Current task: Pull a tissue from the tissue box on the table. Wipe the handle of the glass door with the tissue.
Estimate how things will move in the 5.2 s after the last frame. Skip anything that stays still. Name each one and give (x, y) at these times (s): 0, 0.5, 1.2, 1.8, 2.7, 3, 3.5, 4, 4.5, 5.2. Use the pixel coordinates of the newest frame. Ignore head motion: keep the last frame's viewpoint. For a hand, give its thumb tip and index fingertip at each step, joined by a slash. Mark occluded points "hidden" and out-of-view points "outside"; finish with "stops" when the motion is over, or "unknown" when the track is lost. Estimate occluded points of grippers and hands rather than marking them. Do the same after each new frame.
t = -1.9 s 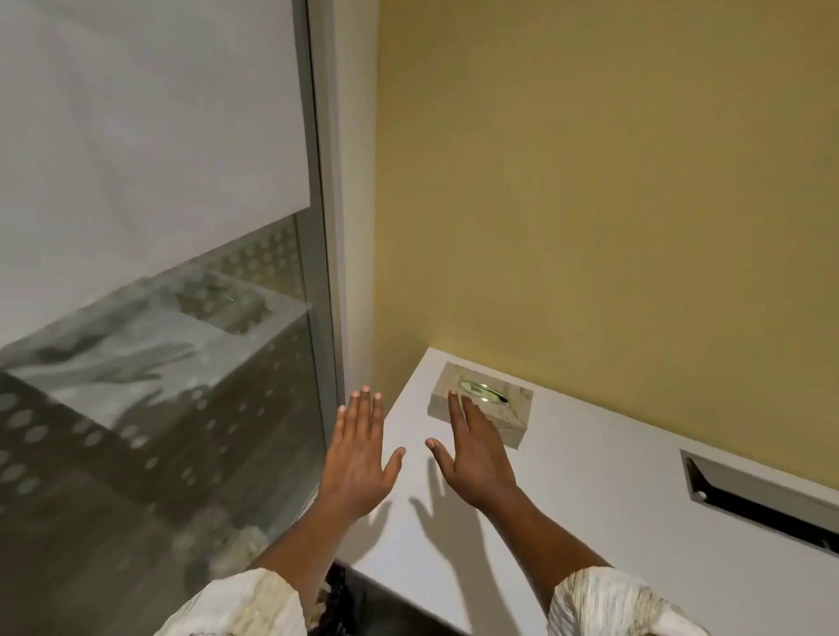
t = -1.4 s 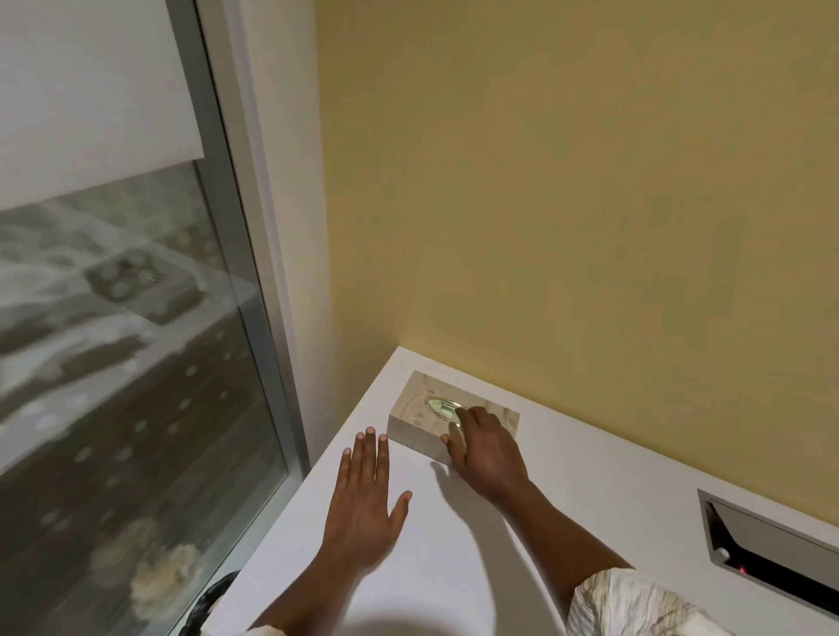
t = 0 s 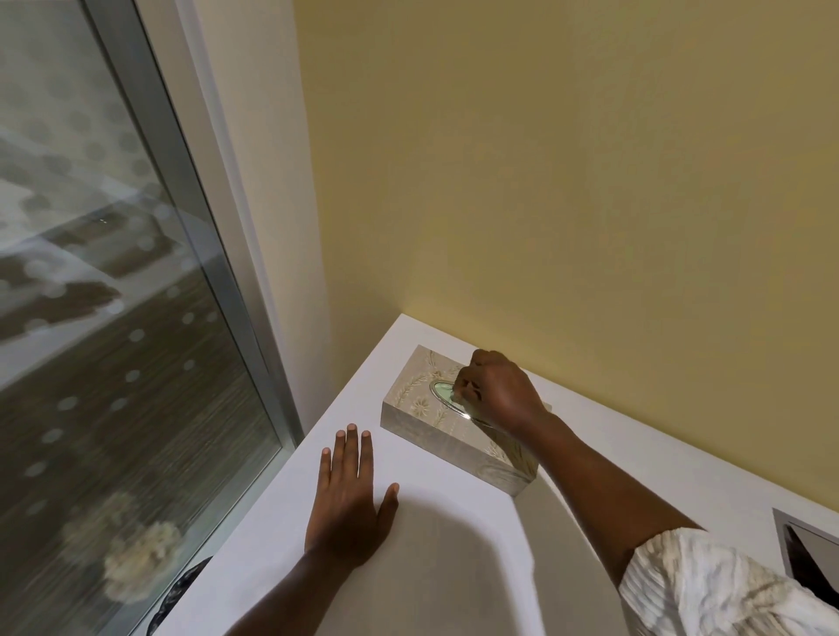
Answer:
white tissue: hidden (461, 390) (447, 370) (327, 440) hidden hidden hidden hidden hidden hidden
left hand: (395, 481)/(365, 434) (394, 480)/(366, 432) (396, 484)/(364, 435) (319, 423)/(318, 443) unknown
right hand: (466, 389)/(460, 390) (462, 374)/(463, 378) (468, 328)/(466, 333) (333, 377)/(333, 389) unknown

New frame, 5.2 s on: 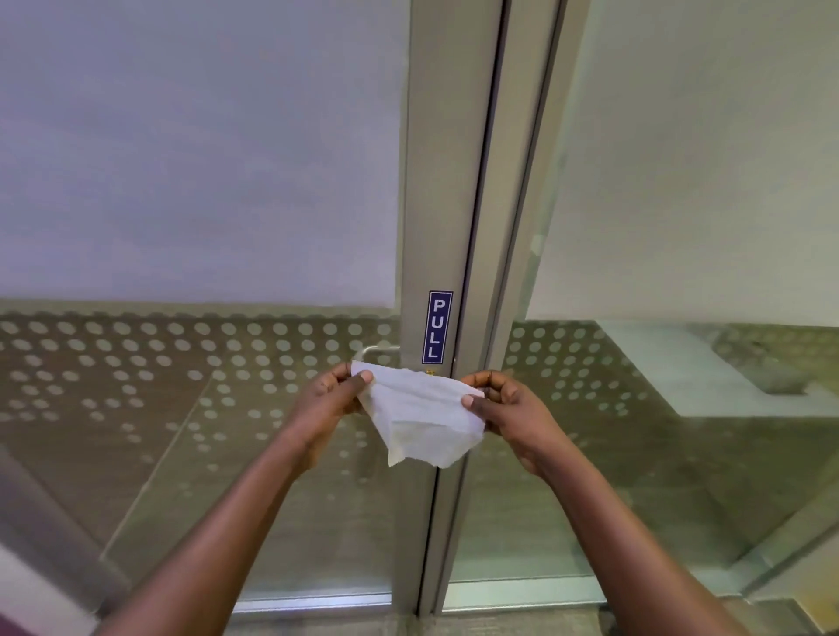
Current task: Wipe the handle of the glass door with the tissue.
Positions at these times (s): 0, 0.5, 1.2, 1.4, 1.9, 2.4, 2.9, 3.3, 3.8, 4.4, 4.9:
white tissue: (421, 416) (402, 407) (399, 408) (398, 410) (393, 410) (375, 415) (399, 417) (360, 413) (368, 435) (377, 416) (359, 411)
left hand: (367, 376)/(378, 374) (354, 369)/(348, 380) (349, 378)/(348, 376) (344, 379)/(348, 378) (325, 389)/(336, 376) (406, 304)/(432, 271) stops
right hand: (461, 399)/(459, 390) (453, 388)/(456, 382) (450, 395)/(458, 401) (454, 401)/(456, 403) (465, 384)/(465, 389) (375, 414)/(388, 405) (359, 402)/(356, 408) (364, 413)/(388, 414) (343, 389)/(361, 418) (373, 424)/(380, 404) (349, 410)/(380, 424)

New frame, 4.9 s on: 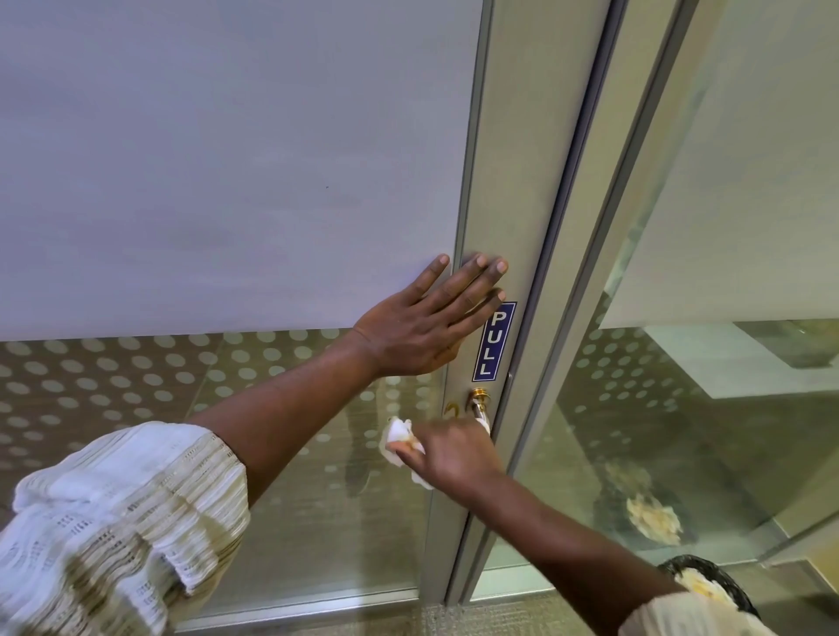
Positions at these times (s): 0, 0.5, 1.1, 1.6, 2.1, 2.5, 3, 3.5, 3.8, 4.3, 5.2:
white tissue: (404, 442) (402, 452) (476, 448) (494, 420) (474, 400) (466, 422) (484, 399) (477, 396) (478, 397) (490, 414) (482, 427)
right hand: (393, 444)/(428, 454) (395, 412)/(427, 449) (487, 453)/(484, 413) (508, 410)/(503, 399) (473, 421)/(466, 409) (481, 420)/(479, 413) (480, 406)/(476, 398) (475, 420)/(470, 394) (487, 417)/(474, 391) (492, 421)/(492, 404) (478, 430)/(477, 417)

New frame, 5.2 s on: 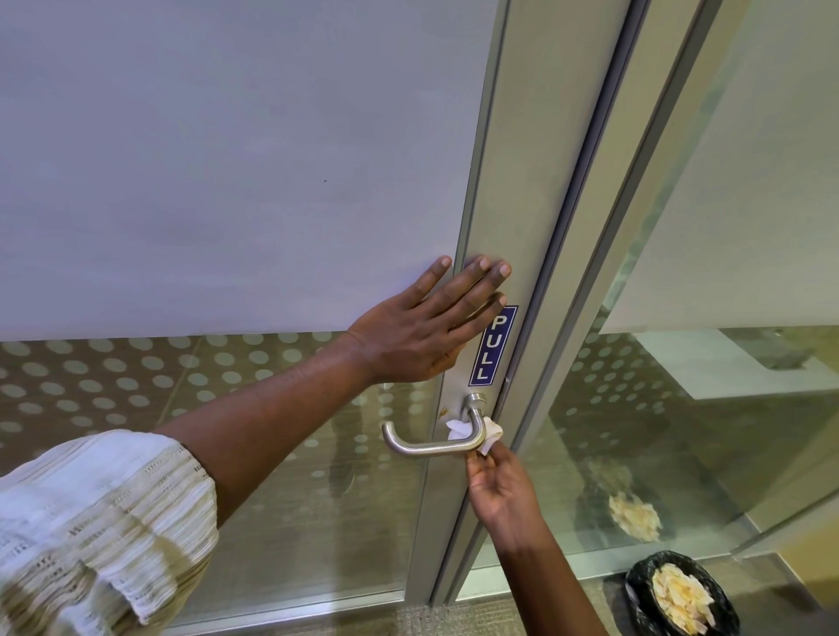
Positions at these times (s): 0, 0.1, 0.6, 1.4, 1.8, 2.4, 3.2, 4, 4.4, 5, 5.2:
white tissue: (477, 433) (466, 430) (478, 427) (484, 412) (451, 432) (441, 417) (443, 437) (456, 375) (443, 425) (491, 413) (475, 431)
right hand: (473, 435)/(472, 422) (470, 432)/(466, 422) (484, 426)/(481, 420) (498, 447)/(491, 401) (433, 491)/(448, 445) (388, 466)/(431, 421) (394, 492)/(422, 458) (401, 413)/(439, 373) (415, 472)/(430, 436) (495, 404)/(494, 400) (486, 416)/(480, 408)

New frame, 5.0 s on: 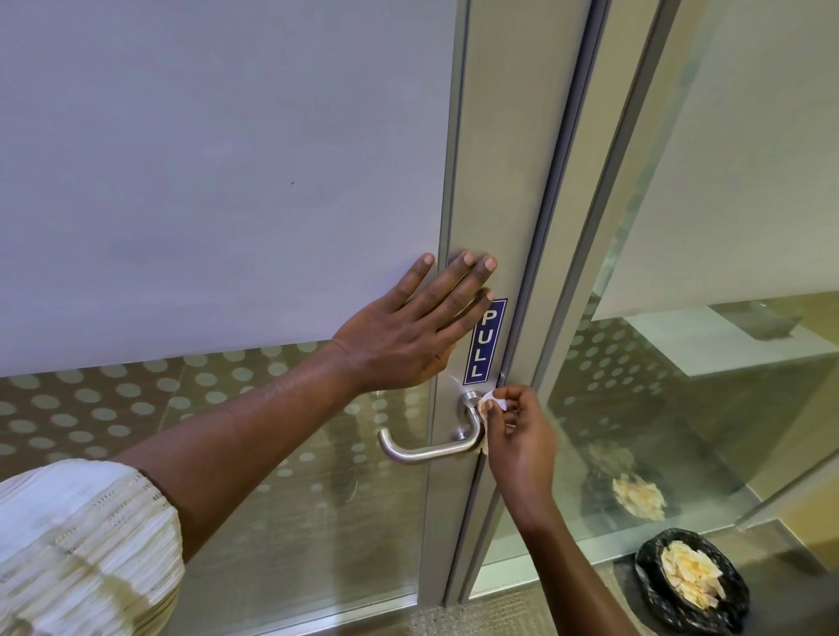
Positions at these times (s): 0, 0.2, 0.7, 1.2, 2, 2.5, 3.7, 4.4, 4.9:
white tissue: (489, 410) (475, 430) (450, 479) (372, 452) (486, 454) (475, 427) (476, 430) (472, 401) (464, 421)
right hand: (492, 400)/(492, 396) (484, 414)/(478, 406) (475, 462)/(471, 451) (390, 455)/(382, 423) (491, 424)/(491, 422) (473, 421)/(476, 421) (487, 419)/(484, 430) (490, 401)/(483, 387) (482, 429)/(475, 417)

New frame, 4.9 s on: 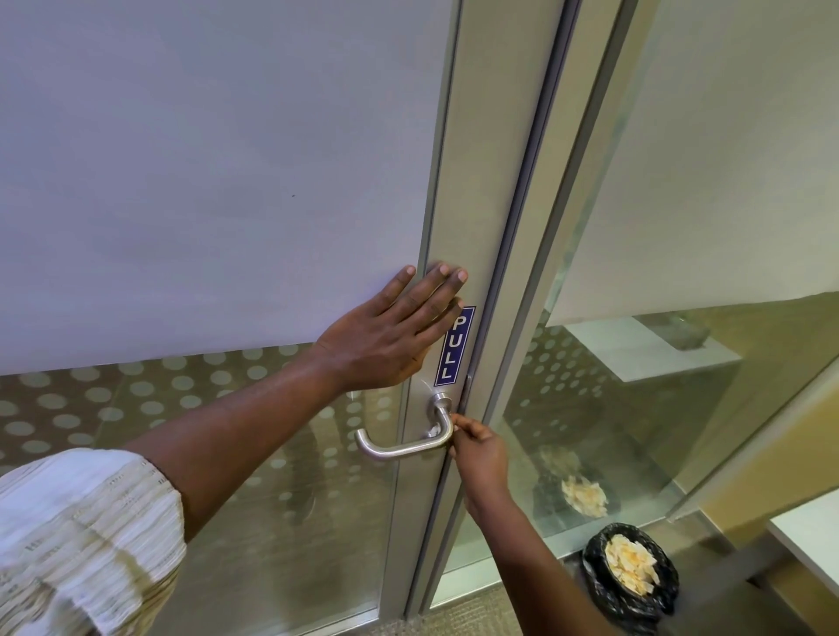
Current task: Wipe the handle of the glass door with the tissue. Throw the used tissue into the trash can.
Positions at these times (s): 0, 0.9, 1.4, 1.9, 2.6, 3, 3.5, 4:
white tissue: (435, 421) (421, 458) (523, 439) (666, 442) (798, 437) (807, 435) (741, 485) (687, 539)
left hand: (427, 330)/(457, 285) (425, 331)/(455, 286) (482, 381)/(498, 322) (612, 434)/(614, 380) (729, 435)/(729, 395) (724, 437)/(731, 401) (699, 489)/(697, 457) (666, 539)/(663, 508)
right hand: (450, 429)/(444, 418) (427, 452)/(429, 457) (535, 437)/(527, 431) (674, 444)/(670, 436) (802, 433)/(802, 430) (814, 433)/(819, 425) (750, 486)/(747, 486) (700, 542)/(695, 540)

